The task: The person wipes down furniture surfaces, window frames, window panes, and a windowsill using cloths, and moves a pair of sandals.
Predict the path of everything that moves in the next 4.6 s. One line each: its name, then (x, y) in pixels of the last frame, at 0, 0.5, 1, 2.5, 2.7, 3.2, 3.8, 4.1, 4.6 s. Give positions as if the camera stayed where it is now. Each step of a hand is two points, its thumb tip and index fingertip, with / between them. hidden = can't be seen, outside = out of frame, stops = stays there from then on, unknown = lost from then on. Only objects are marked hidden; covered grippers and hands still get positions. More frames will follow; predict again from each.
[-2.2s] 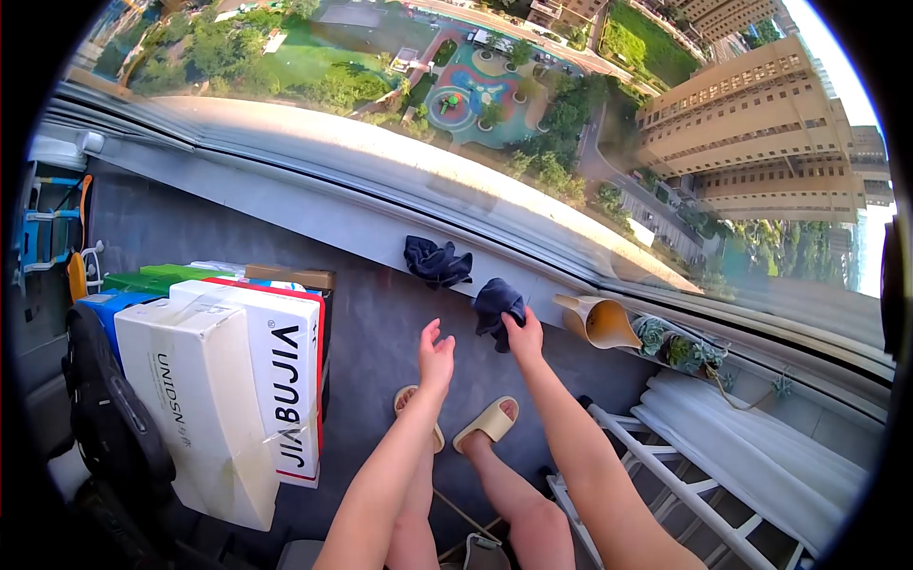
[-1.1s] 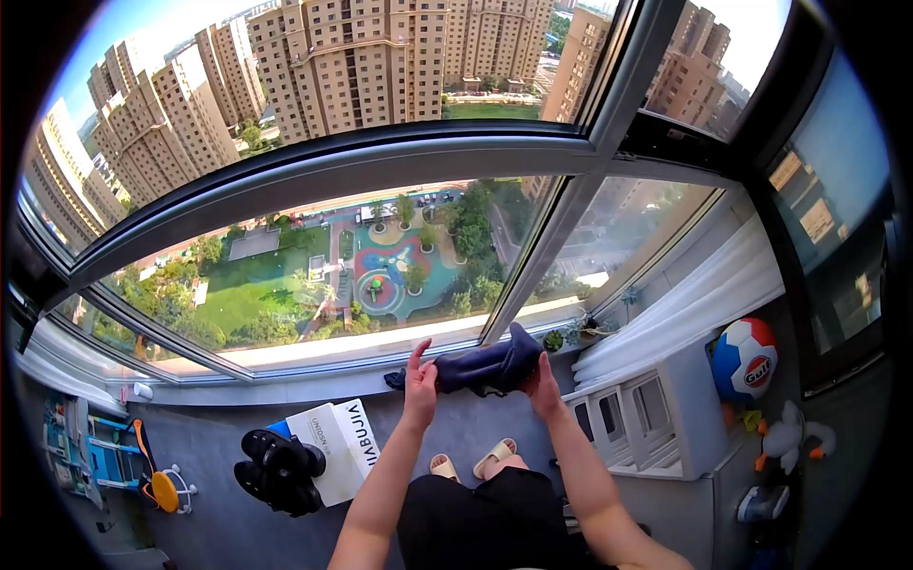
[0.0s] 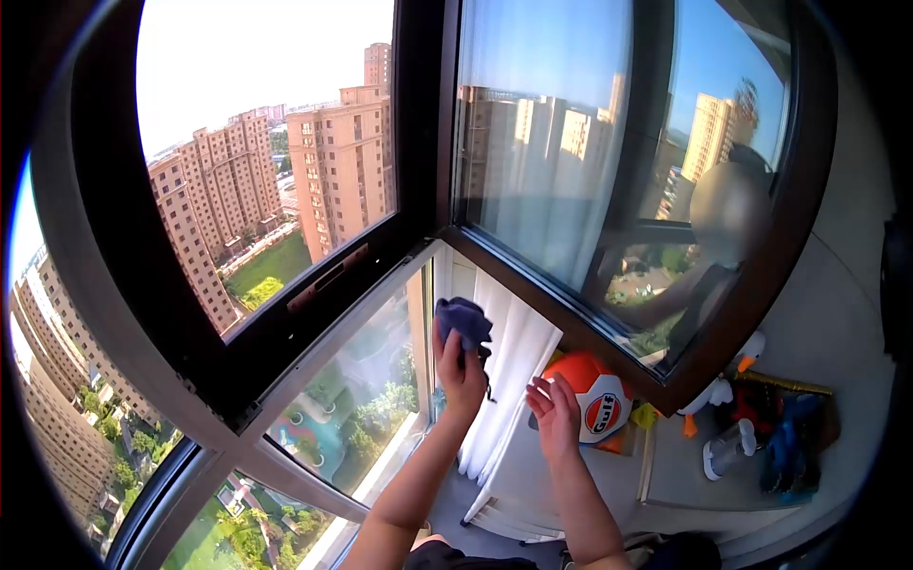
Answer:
purple-blue cloth: (464, 323) (454, 193) (460, 202) (720, 232) (666, 331) (720, 264) (525, 71) (717, 211) (587, 201)
left hand: (476, 344)/(473, 325) (456, 217)/(453, 190) (472, 221)/(466, 193) (721, 262)/(745, 237) (655, 359)/(680, 353) (712, 283)/(746, 270) (546, 102)/(553, 69) (709, 247)/(740, 232) (594, 229)/(610, 207)
right hand: (553, 384)/(553, 371) (586, 353)/(584, 336) (587, 349)/(590, 331) (689, 401)/(688, 374) (693, 393)/(689, 369) (695, 398)/(692, 375) (696, 393)/(692, 367) (696, 391)/(693, 366) (689, 393)/(685, 372)

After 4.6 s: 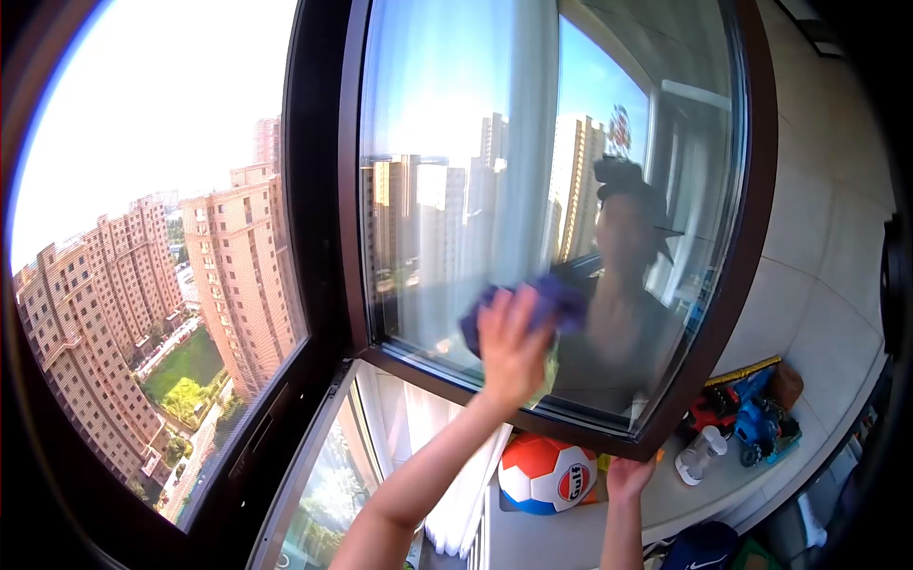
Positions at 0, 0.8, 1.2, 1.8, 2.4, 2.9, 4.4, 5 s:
purple-blue cloth: (525, 312) (573, 423) (541, 414) (462, 552) hidden hidden hidden hidden
left hand: (538, 339)/(552, 314) (579, 439)/(590, 431) (546, 431)/(553, 415) outside/(444, 557) unknown
right hand: (654, 440)/(645, 423) (658, 441)/(646, 427) (657, 439)/(648, 425) (465, 559)/(445, 546) unknown

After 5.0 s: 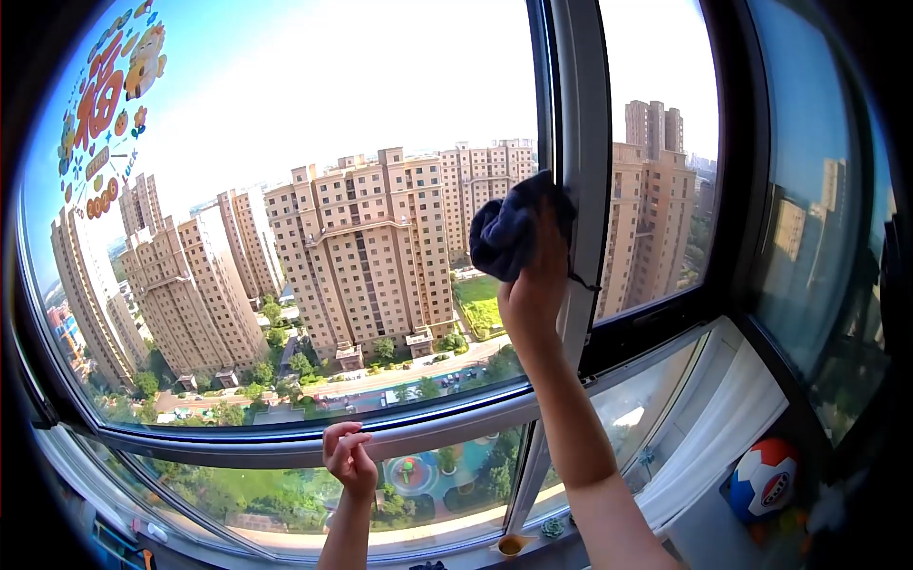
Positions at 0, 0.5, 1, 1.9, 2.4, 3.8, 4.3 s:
purple-blue cloth: (519, 228) (424, 435) (438, 424) (267, 483) outside outside outside
left hand: (354, 436)/(365, 439) (324, 488)/(333, 489) (304, 516)/(310, 515) outside/(269, 568) outside outside outside
right hand: (518, 253)/(530, 211) (426, 447)/(419, 423) (431, 438)/(440, 413) (274, 490)/(251, 477) outside outside outside

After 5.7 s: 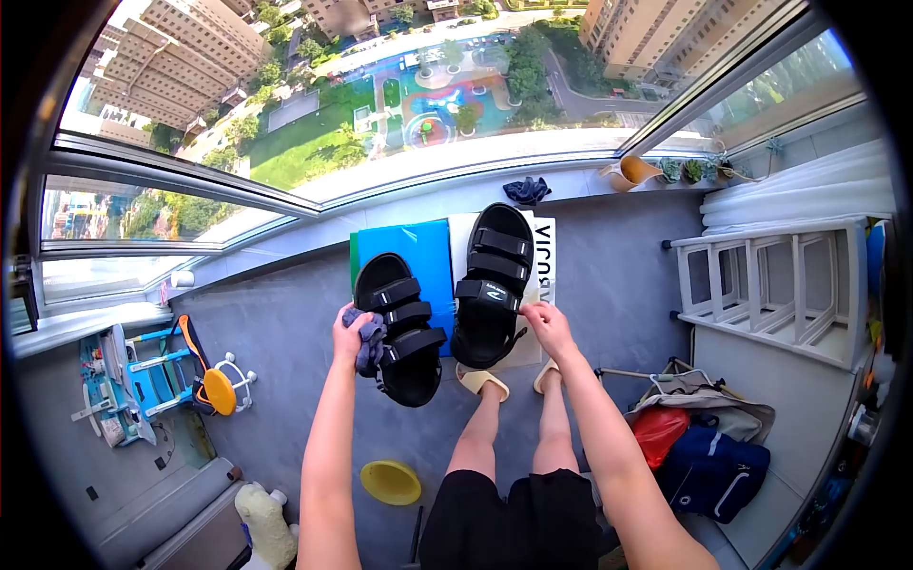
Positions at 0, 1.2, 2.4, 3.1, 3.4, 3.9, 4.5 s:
purple-blue cloth: (367, 341) (458, 335) (660, 374) (596, 342) (569, 303) (545, 243) (479, 202)
dark navy cloth: (526, 190) (526, 190) (526, 190) (526, 190) (526, 190) (526, 189) (377, 220)
stack of shoe boxes: (454, 282) (542, 298) (668, 322) stops
pair of black sandals: (447, 305) (557, 310) (732, 334) stops
left hand: (366, 314)/(356, 301) (466, 311)/(473, 311) (653, 354)/(656, 349) (595, 328)/(598, 309) (522, 286)/(523, 273) (540, 198)/(539, 185) (387, 220)/(383, 208)
right hand: (521, 311)/(522, 310) (630, 311)/(633, 309) (789, 350)/(788, 344) (599, 324)/(605, 308) (582, 281)/(583, 276) (551, 230)/(553, 228) (479, 187)/(479, 184)

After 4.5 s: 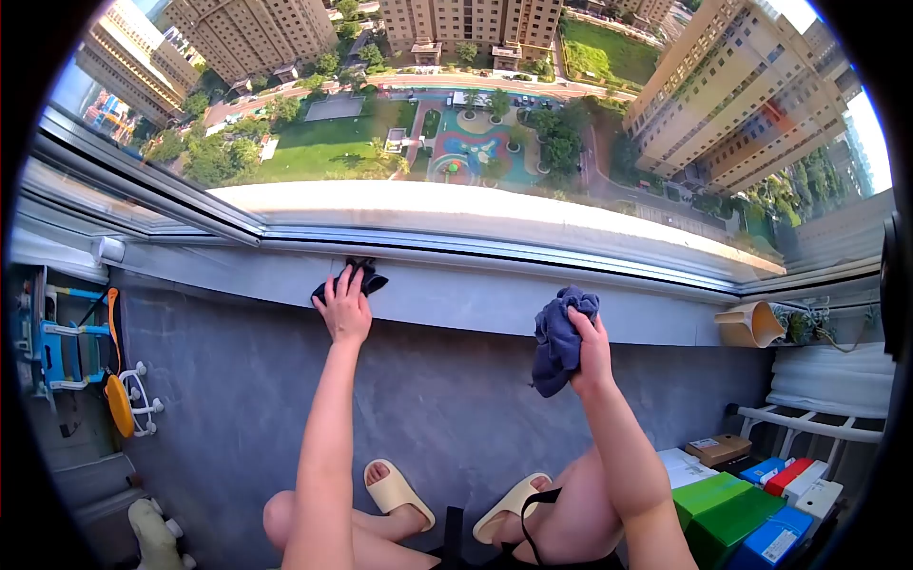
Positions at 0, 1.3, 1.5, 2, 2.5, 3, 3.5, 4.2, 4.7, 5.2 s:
purple-blue cloth: (562, 339) (300, 326) (324, 321) (141, 371) hidden hidden hidden hidden hidden hidden
dark navy cloth: (351, 284) (273, 275) (235, 271) (195, 342) hidden hidden hidden hidden hidden hidden
left hand: (365, 295)/(366, 271) (265, 290)/(269, 269) (232, 282)/(226, 263) (162, 361)/(158, 343) unknown
right hand: (575, 310)/(570, 300) (288, 301)/(303, 289) (308, 291)/(321, 278) (117, 338)/(137, 328) unknown

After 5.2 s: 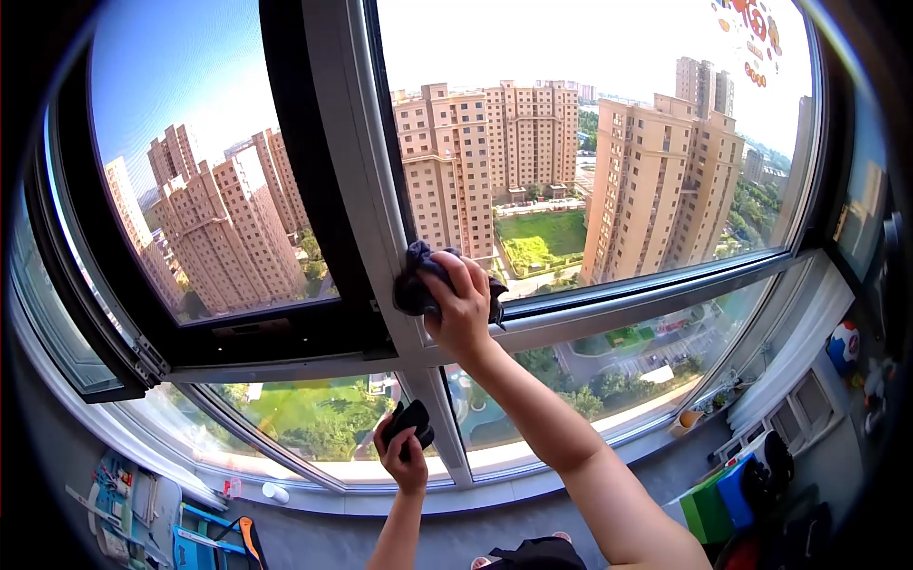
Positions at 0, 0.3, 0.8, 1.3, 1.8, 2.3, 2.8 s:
purple-blue cloth: (435, 284) (620, 301) (478, 341) (676, 266) (672, 160) (651, 106) (413, 72)
dark navy cloth: (408, 426) (454, 413) (450, 423) (489, 404) (519, 356) (474, 360) (399, 386)
left hand: (413, 438)/(414, 431) (457, 425)/(459, 418) (454, 433)/(454, 428) (494, 415)/(497, 409) (523, 372)/(526, 364) (479, 373)/(479, 366) (407, 397)/(408, 389)
right hand: (429, 298)/(424, 271) (613, 309)/(608, 299) (462, 356)/(450, 335) (672, 277)/(677, 255) (662, 174)/(668, 147) (636, 120)/(656, 79) (395, 79)/(380, 35)

